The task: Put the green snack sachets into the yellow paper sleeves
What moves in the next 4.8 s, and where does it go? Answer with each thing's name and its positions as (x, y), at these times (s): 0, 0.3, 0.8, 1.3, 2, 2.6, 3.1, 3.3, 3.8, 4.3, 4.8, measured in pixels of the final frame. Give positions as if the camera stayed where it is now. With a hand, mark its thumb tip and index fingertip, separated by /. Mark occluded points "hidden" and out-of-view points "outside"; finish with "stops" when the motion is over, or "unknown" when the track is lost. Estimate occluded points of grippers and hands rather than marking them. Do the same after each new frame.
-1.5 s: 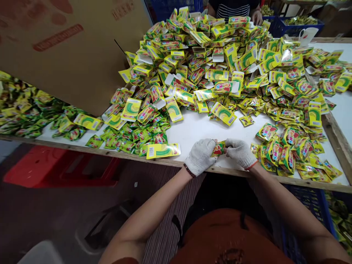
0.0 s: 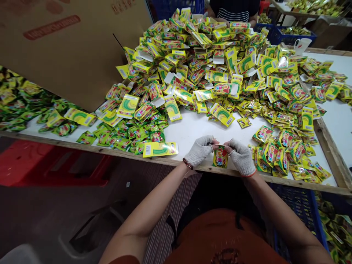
yellow paper sleeve: (160, 149) (160, 149) (160, 149) (160, 149) (160, 149) (160, 149) (160, 149) (160, 149) (160, 149) (181, 139) (195, 146)
green snack sachet: hidden hidden hidden hidden hidden (188, 130) (212, 145) (213, 147) (212, 153) (216, 142) (216, 141)
yellow snack sachet: hidden hidden (250, 151) (250, 151) (226, 140) (220, 145) (218, 140) (217, 141) (214, 146) (219, 139) (221, 138)
left hand: (220, 146)/(217, 145) (220, 144)/(219, 146) (214, 159)/(223, 155) (192, 137)/(193, 133) (165, 126)/(162, 125) (187, 128)/(183, 123) (211, 143)/(211, 141) (210, 142)/(211, 142) (206, 147)/(206, 144) (182, 139)/(184, 137) (195, 151)/(196, 135)
right hand: (225, 146)/(223, 147) (224, 145)/(223, 148) (228, 162)/(220, 154) (280, 125)/(281, 125) (231, 147)/(227, 145) (220, 147)/(224, 145) (217, 140)/(219, 139) (216, 142)/(221, 142) (212, 150)/(213, 149) (216, 138)/(217, 136) (217, 136)/(219, 136)

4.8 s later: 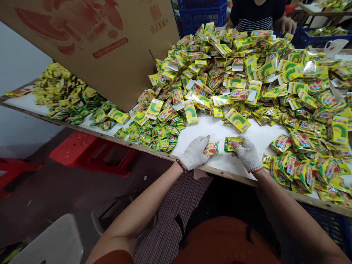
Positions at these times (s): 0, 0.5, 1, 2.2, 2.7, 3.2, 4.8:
yellow paper sleeve: (210, 149) (219, 153) (224, 151) (232, 158) (232, 160) (231, 161) (293, 169)
left hand: (209, 154)/(210, 138) (218, 157)/(219, 148) (220, 155)/(223, 144) (230, 153)/(226, 145) (231, 150)/(231, 151) (233, 148)/(230, 151) (245, 149)/(239, 146)
right hand: (231, 141)/(234, 141) (233, 148)/(234, 150) (236, 147)/(240, 151) (237, 152)/(233, 149) (240, 150)/(240, 152) (237, 151)/(233, 153) (274, 164)/(277, 147)

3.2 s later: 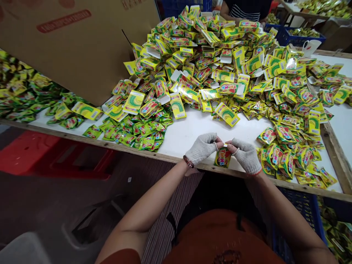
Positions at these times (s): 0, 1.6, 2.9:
yellow paper sleeve: (223, 156) (255, 157) hidden
stack of filled yellow sleeves: (282, 152) (282, 152) (301, 152)
left hand: (224, 143)/(221, 146) (235, 144)/(229, 141) (342, 170)/(330, 147)
right hand: (227, 146)/(224, 148) (262, 156)/(264, 140) outside/(328, 149)

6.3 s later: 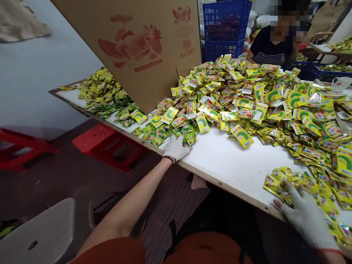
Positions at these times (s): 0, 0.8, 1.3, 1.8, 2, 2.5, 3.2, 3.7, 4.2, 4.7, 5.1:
yellow paper sleeve: (242, 136) (242, 136) (251, 146) (240, 152) (240, 152) (240, 152) (240, 152) (240, 152) (240, 152) (240, 152) (237, 153)
handful of green snack sachets: (184, 137) (256, 165) (269, 159) (272, 165) (272, 165) hidden hidden hidden hidden hidden hidden
green snack sachet: hidden (252, 184) (252, 184) (252, 184) (252, 184) (252, 184) (249, 174) (245, 163) (243, 161) (245, 168) (260, 162)
yellow snack sachet: hidden hidden hidden hidden hidden hidden (254, 162) (256, 161) (256, 167) (250, 164) (266, 159)
left hand: (192, 147)/(183, 138) (235, 141)/(239, 132) (247, 138)/(246, 133) (234, 134)/(233, 133) (239, 142)/(238, 135) (239, 146)/(238, 147) (251, 174)/(247, 170) (244, 165)/(238, 160) (244, 161)/(238, 161) (243, 163)/(241, 164) (238, 160)/(234, 143)
right hand: (276, 194)/(282, 181) (269, 162)/(269, 154) (266, 160)/(267, 157) (242, 128)/(245, 121) (246, 133)/(248, 127) (272, 159)/(269, 154) (252, 164)/(257, 158) (254, 166)/(259, 157) (256, 167)/(258, 166) (248, 164)/(248, 162) (266, 156)/(264, 155)

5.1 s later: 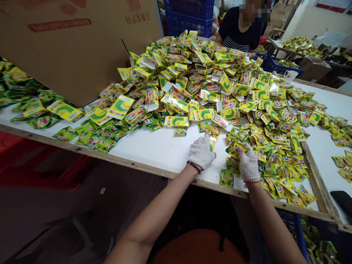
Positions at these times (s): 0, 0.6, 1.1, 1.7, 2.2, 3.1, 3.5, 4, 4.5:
yellow paper sleeve: (211, 146) (207, 152) (204, 148) (212, 161) (213, 163) (177, 158) (145, 150) stops
green snack sachet: (233, 152) (232, 151) (230, 152) (221, 161) (220, 162) hidden hidden hidden hidden
yellow snack sachet: (239, 148) (238, 147) (236, 148) (225, 158) (223, 159) hidden hidden hidden hidden
pair of green and yellow snack sachets: hidden hidden hidden hidden hidden hidden (239, 154) (235, 150) (234, 146)
left hand: (213, 153)/(208, 136) (212, 156)/(215, 150) (205, 157)/(200, 138) (210, 167)/(212, 154) (209, 169)/(214, 154) (184, 159)/(186, 152) (237, 167)/(231, 159) (232, 146)/(230, 142) (233, 144)/(227, 144)
right hand: (239, 146)/(237, 144) (238, 145)/(237, 143) (236, 146)/(235, 144) (224, 156)/(224, 158) (221, 161)/(225, 162) (231, 155)/(228, 151) (241, 152)/(242, 145) (241, 151)/(242, 152) (238, 147)/(242, 151)

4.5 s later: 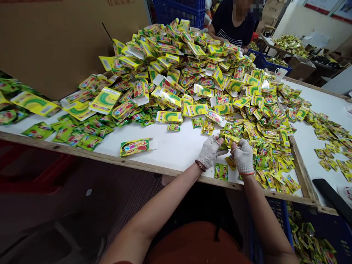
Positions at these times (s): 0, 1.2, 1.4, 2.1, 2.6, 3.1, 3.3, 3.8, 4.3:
yellow paper sleeve: (169, 117) (180, 111) (203, 134) (208, 151) (208, 154) (209, 154) (211, 155) (210, 156) (191, 153)
pair of green and yellow snack sachets: (229, 141) (220, 143) (219, 141) (220, 146) (220, 152) (217, 150) (218, 152) hidden hidden
left hand: (227, 139)/(221, 139) (182, 109)/(180, 112) (192, 124)/(191, 127) (209, 155)/(208, 146) (209, 157)/(208, 149) (209, 158)/(211, 147) (210, 159)/(213, 146) (210, 159)/(216, 148) (173, 147)/(175, 141)
right hand: (233, 141)/(236, 146) (219, 140)/(219, 137) (220, 140)/(217, 136) (219, 143)/(220, 140) (218, 154)/(214, 151) (216, 152)/(216, 151) (217, 152)/(221, 154) (208, 158)/(206, 161) (228, 136)/(229, 141)

